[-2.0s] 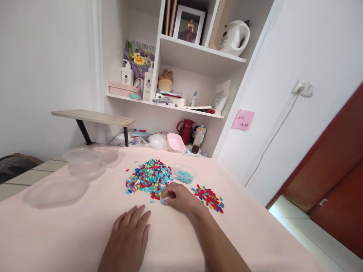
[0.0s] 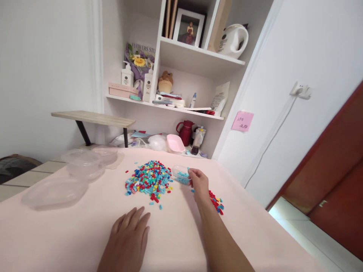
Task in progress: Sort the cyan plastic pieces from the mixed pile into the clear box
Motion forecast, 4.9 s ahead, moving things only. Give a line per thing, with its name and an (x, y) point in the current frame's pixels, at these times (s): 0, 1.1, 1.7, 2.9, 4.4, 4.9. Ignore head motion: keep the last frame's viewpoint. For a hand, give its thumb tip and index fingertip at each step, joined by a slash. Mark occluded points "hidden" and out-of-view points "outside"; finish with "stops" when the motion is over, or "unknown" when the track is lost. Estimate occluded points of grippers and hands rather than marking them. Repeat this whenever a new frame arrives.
right hand: (188, 171)/(188, 171) (162, 214)/(161, 207) (189, 169)/(189, 166) (170, 193)/(160, 190) (188, 171)/(188, 170) (175, 184)/(172, 183)

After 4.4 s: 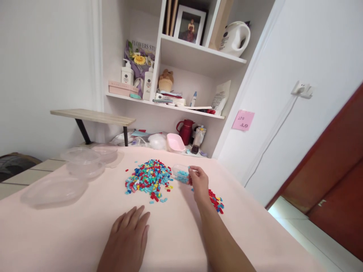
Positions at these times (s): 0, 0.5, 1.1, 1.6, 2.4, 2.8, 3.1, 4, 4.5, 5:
right hand: (189, 170)/(188, 169) (176, 183)/(172, 182) (168, 198)/(166, 198) (191, 168)/(191, 166) (165, 192)/(156, 192) (169, 190)/(161, 189) (168, 192)/(158, 192) (173, 189)/(164, 190) (175, 189)/(165, 189) (178, 195)/(173, 199)

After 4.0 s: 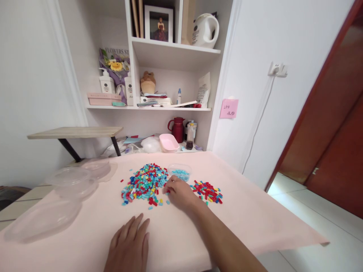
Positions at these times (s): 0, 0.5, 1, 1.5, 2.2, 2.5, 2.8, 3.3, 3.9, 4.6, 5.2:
small cyan plastic piece: (168, 202) (168, 202) (168, 202) (168, 202) (172, 180) hidden hidden hidden hidden hidden hidden
right hand: (171, 191)/(163, 194) (173, 190)/(163, 192) (177, 195)/(173, 200) (172, 207)/(167, 199) (174, 182)/(173, 182) (173, 183)/(172, 184) (166, 200)/(159, 199) (168, 201)/(159, 201) (167, 196)/(162, 197) (190, 165)/(189, 163) (164, 206)/(162, 207)

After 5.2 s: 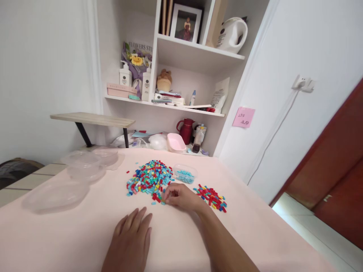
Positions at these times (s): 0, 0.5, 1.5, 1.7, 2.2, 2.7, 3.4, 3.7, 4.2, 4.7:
right hand: (166, 203)/(165, 203) (170, 197)/(162, 192) (182, 171)/(181, 170) (191, 167)/(189, 163) (165, 194)/(157, 190) (171, 193)/(157, 189) (172, 197)/(159, 198) (171, 199)/(157, 199) (171, 198)/(159, 197) (166, 199)/(159, 200)

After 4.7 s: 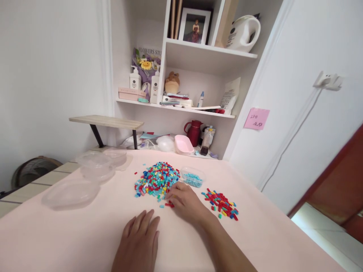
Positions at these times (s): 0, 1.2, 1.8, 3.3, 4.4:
right hand: (174, 200)/(167, 201) (179, 198)/(172, 199) (175, 201)/(168, 204) (169, 203)/(161, 200) (200, 169)/(198, 169)

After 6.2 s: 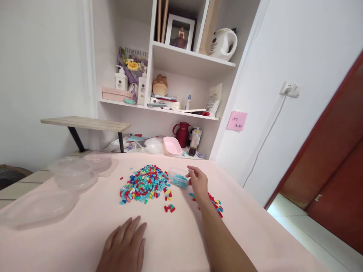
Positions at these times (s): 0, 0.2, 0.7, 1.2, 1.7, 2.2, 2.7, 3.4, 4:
right hand: (189, 169)/(186, 168) (180, 174)/(176, 174) (175, 190)/(167, 189) (174, 196)/(166, 197) (174, 200)/(167, 198) (183, 174)/(181, 172) (178, 176)/(174, 178) (174, 189)/(166, 188) (171, 189)/(167, 192)

